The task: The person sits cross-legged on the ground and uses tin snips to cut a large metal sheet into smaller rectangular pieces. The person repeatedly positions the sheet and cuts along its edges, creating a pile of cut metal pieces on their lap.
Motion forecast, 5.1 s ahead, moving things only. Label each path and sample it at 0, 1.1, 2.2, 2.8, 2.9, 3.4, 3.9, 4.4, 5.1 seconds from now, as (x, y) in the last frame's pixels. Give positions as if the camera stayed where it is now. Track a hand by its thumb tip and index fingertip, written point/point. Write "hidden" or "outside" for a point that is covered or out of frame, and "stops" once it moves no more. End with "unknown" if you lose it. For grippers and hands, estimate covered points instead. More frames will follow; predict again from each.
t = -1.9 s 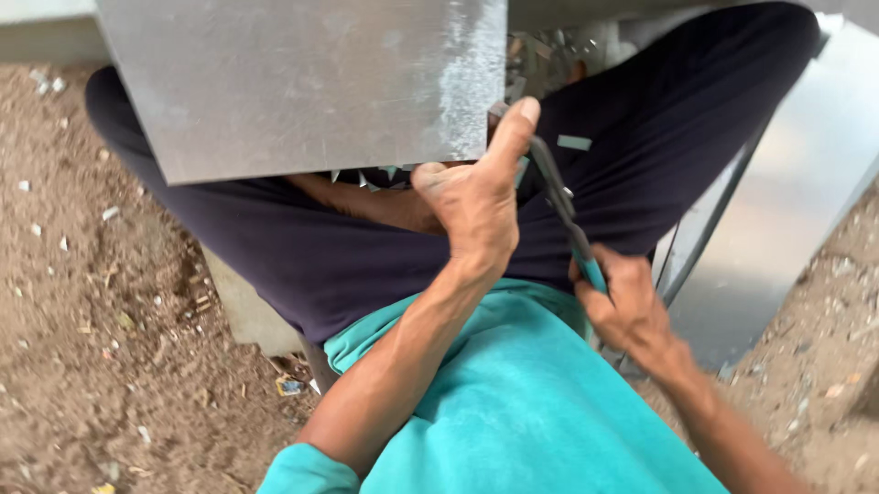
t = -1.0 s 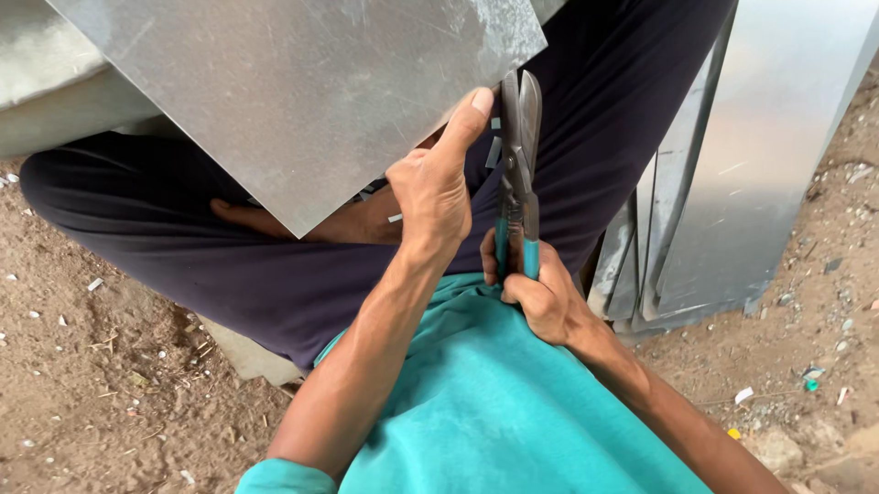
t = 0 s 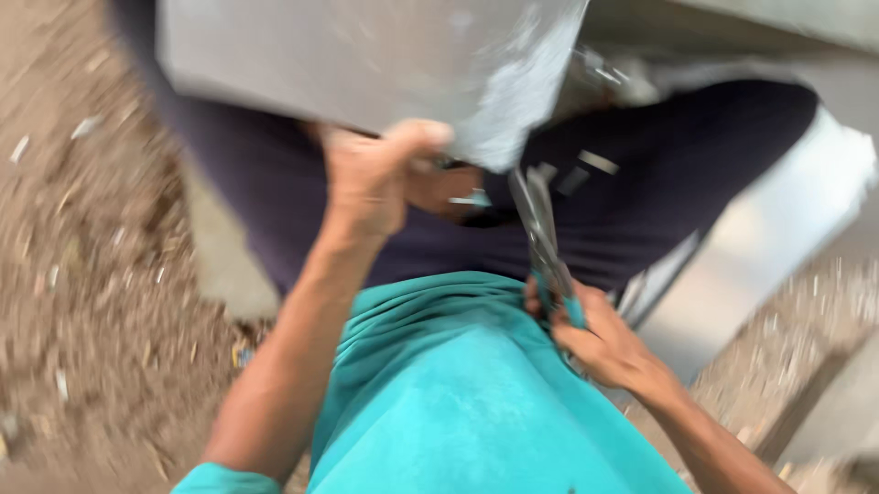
tin snips with teal handles: (544, 250) (608, 186) (503, 208) (571, 241) (566, 248) (550, 235) (557, 171) (562, 174) (590, 240)
rectangular metal sheet with a white patch: (371, 58) (432, 35) (532, 79) outside outside outside outside outside (550, 8)
left hand: (450, 114)/(443, 101) (489, 164)/(488, 134) (406, 161)/(378, 148) (525, 68)/(531, 68) outside (398, 42)/(400, 38) (425, 128)/(394, 122) (397, 64)/(382, 80) (584, 77)/(585, 75)
right hand: (560, 333)/(536, 298) (646, 259)/(642, 248) (555, 271)/(549, 275) (564, 316)/(564, 314) (561, 317)/(561, 315) (574, 304)/(568, 296) (617, 255)/(580, 213) (634, 226)/(637, 230) (590, 316)/(580, 311)

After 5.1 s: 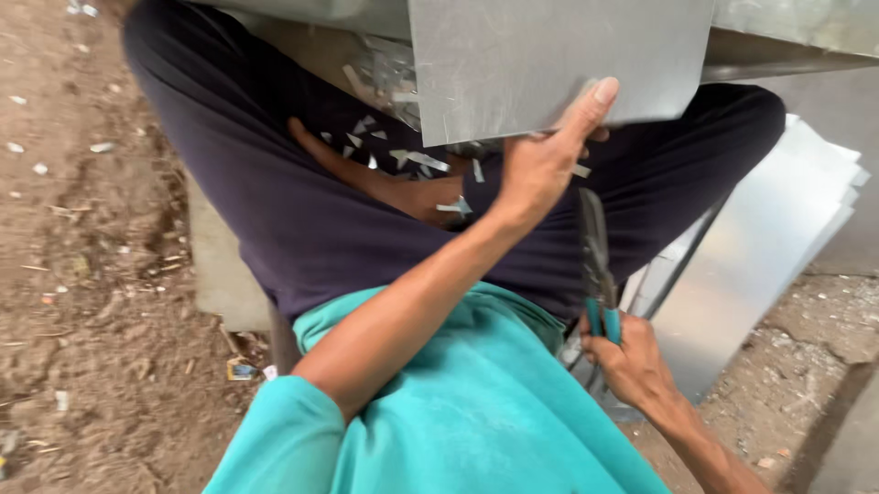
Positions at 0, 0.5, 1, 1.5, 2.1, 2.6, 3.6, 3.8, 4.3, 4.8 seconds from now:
tin snips with teal handles: (597, 270) (543, 228) (540, 231) (608, 231) (587, 241) (556, 205) (548, 195) (547, 193) (555, 184) (604, 238)
rectangular metal sheet with a white patch: (560, 58) (570, 84) (556, 85) (519, 28) (490, 31) (534, 54) (556, 48) (558, 47) (560, 33) (492, 49)
left hand: (594, 116)/(593, 115) (502, 139)/(508, 119) outside/(464, 52) (650, 125)/(642, 115) (612, 101)/(604, 101) (469, 153)/(466, 148) (485, 161)/(478, 164) (486, 162)/(479, 165) (483, 154)/(472, 157) (448, 108)/(434, 112)
right hand: (600, 346)/(589, 341) (547, 314)/(530, 290) (555, 310)/(544, 306) (583, 308)/(564, 276) (577, 324)/(559, 315) (603, 300)/(557, 245) (589, 276)/(560, 255) (584, 270)/(565, 255) (585, 252)/(581, 252) (600, 303)/(592, 304)

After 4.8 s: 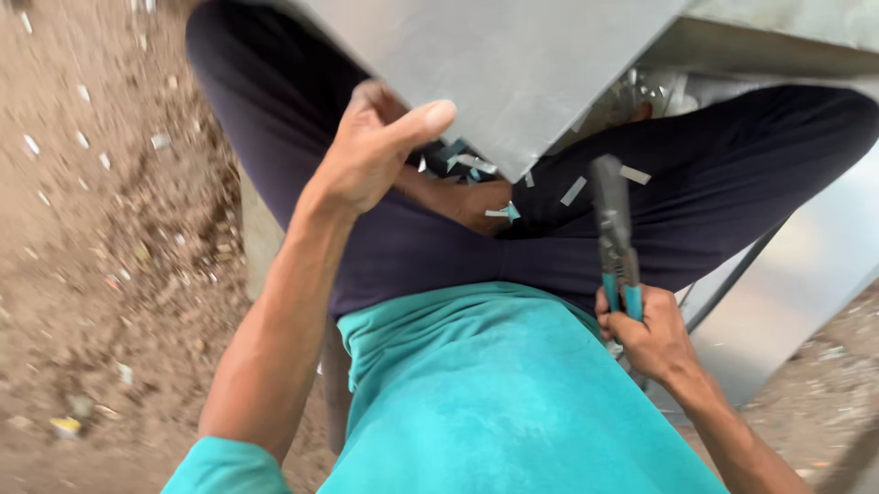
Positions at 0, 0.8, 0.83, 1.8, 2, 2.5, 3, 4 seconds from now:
tin snips with teal handles: (615, 244) (634, 198) (634, 198) (592, 205) (580, 221) (596, 196) (587, 194) (601, 278)
rectangular metal sheet with a white patch: (501, 55) outside outside outside outside (442, 6) (444, 6) (528, 34)
left hand: (453, 117)/(439, 118) (657, 138)/(649, 135) (657, 138)/(648, 135) (599, 121)/(586, 109) (610, 115)/(591, 101) (618, 121)/(598, 105) (631, 127)/(613, 107) (601, 131)/(592, 113)
right hand: (607, 311)/(599, 311) (585, 277)/(569, 234) (585, 276)/(569, 235) (561, 308)/(538, 255) (558, 318)/(535, 260) (571, 296)/(545, 239) (565, 288)/(552, 270) (585, 332)/(578, 330)

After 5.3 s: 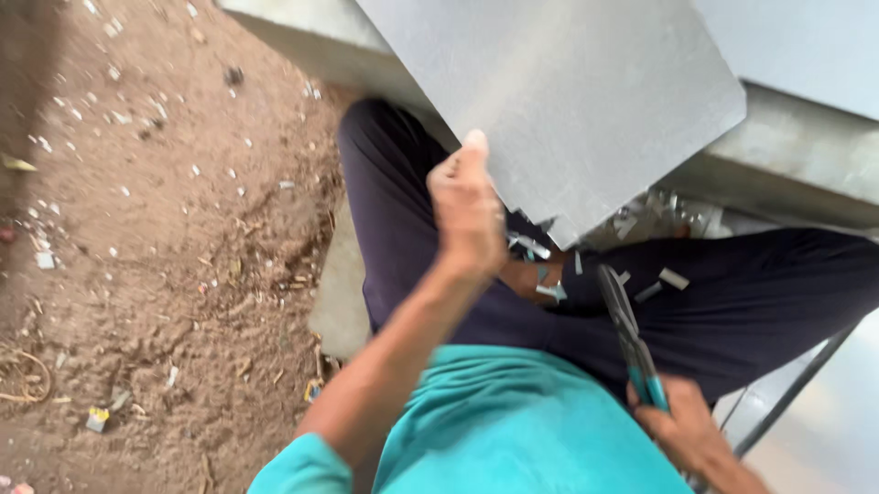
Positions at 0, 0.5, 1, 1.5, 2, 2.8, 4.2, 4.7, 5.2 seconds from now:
tin snips with teal handles: (632, 343) (604, 319) (603, 314) (599, 325) (629, 301) (576, 262) (615, 262) stops
rectangular metal sheet with a white patch: (563, 82) (677, 51) outside (783, 289) stops
plain rectangular metal sheet: (803, 44) (803, 44) (803, 44) (803, 44) (674, 24) (550, 121) (541, 123) (533, 130) (530, 135)
left hand: (485, 137)/(494, 171) (623, 5)/outside (830, 274)/(820, 256) (788, 327)/(814, 321) (597, 89)/(588, 42) (503, 190)/(504, 163) (598, 195)/(596, 186) (600, 199)/(600, 191) (594, 202)/(594, 203)
right hand: (636, 403)/(635, 403) (608, 391)/(600, 389) (608, 382)/(595, 376) (597, 376)/(591, 371) (623, 366)/(612, 358) (589, 342)/(567, 312) (591, 334)/(576, 284) (581, 325)/(569, 309) (578, 315)/(569, 301)

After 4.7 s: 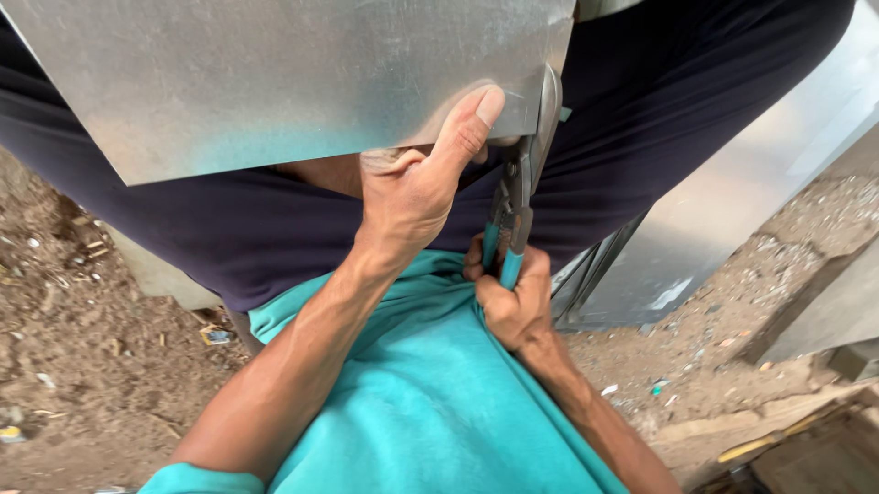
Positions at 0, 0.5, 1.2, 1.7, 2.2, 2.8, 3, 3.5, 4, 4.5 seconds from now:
tin snips with teal handles: (522, 185) (522, 179) (545, 160) (486, 162) (505, 139) (501, 169) (518, 165) (558, 202) (643, 217) (590, 197)
plain rectangular metal sheet: (295, 71) (291, 91) (118, 155) outside (45, 188) (259, 80) (309, 69) (253, 100) (443, 10) (615, 3)
left hand: (489, 114)/(489, 92) (479, 126)/(481, 119) (374, 118)/(352, 85) (303, 165)/(239, 78) (325, 144)/(270, 63) (411, 129)/(367, 56) (433, 125)/(395, 56) (417, 98)/outside (404, 59)/(419, 60) (610, 110)/(584, 124)
right hand: (487, 280)/(471, 258) (482, 270)/(469, 248) (581, 271)/(543, 214) (554, 281)/(496, 206) (555, 243)/(534, 221) (521, 288)/(490, 222) (526, 274)/(510, 249) (561, 295)/(542, 280) (598, 292)/(582, 271) (560, 296)/(542, 246)

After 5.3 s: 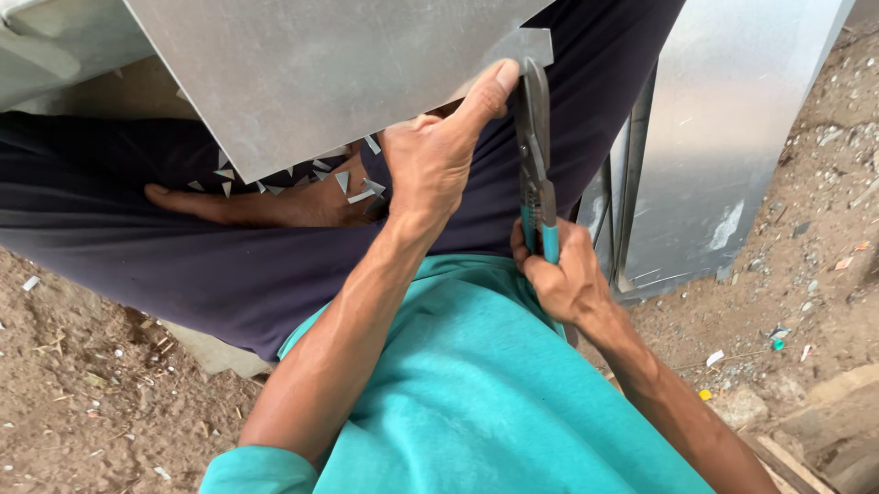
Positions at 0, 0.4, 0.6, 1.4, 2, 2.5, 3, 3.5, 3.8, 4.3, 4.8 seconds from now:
tin snips with teal handles: (536, 172) (517, 206) (463, 218) (484, 196) (531, 167) (456, 152) (422, 114) (541, 150) (556, 180) (447, 154) (449, 141)
plain rectangular metal sheet: (336, 66) (302, 90) (422, 57) outside outside outside outside outside (291, 35) (313, 30) (306, 42)
left hand: (510, 73)/(503, 65) (200, 169)/(190, 155) (305, 194)/(292, 168) outside/(274, 72) (219, 70)/(265, 49) (189, 139)/(194, 133) (219, 177)/(187, 190) outside/(130, 7) (304, 51)/(344, 47) (270, 164)/(268, 128) (263, 175)/(264, 147)
right hand: (538, 264)/(527, 257) (542, 296)/(517, 269) (508, 304)/(485, 269) (527, 263)/(524, 256) (554, 254)/(539, 252) (536, 230)/(496, 197) (516, 173)/(483, 155) (591, 217)/(586, 214) (578, 251)/(561, 250) (511, 235)/(480, 210) (513, 192)/(505, 186)

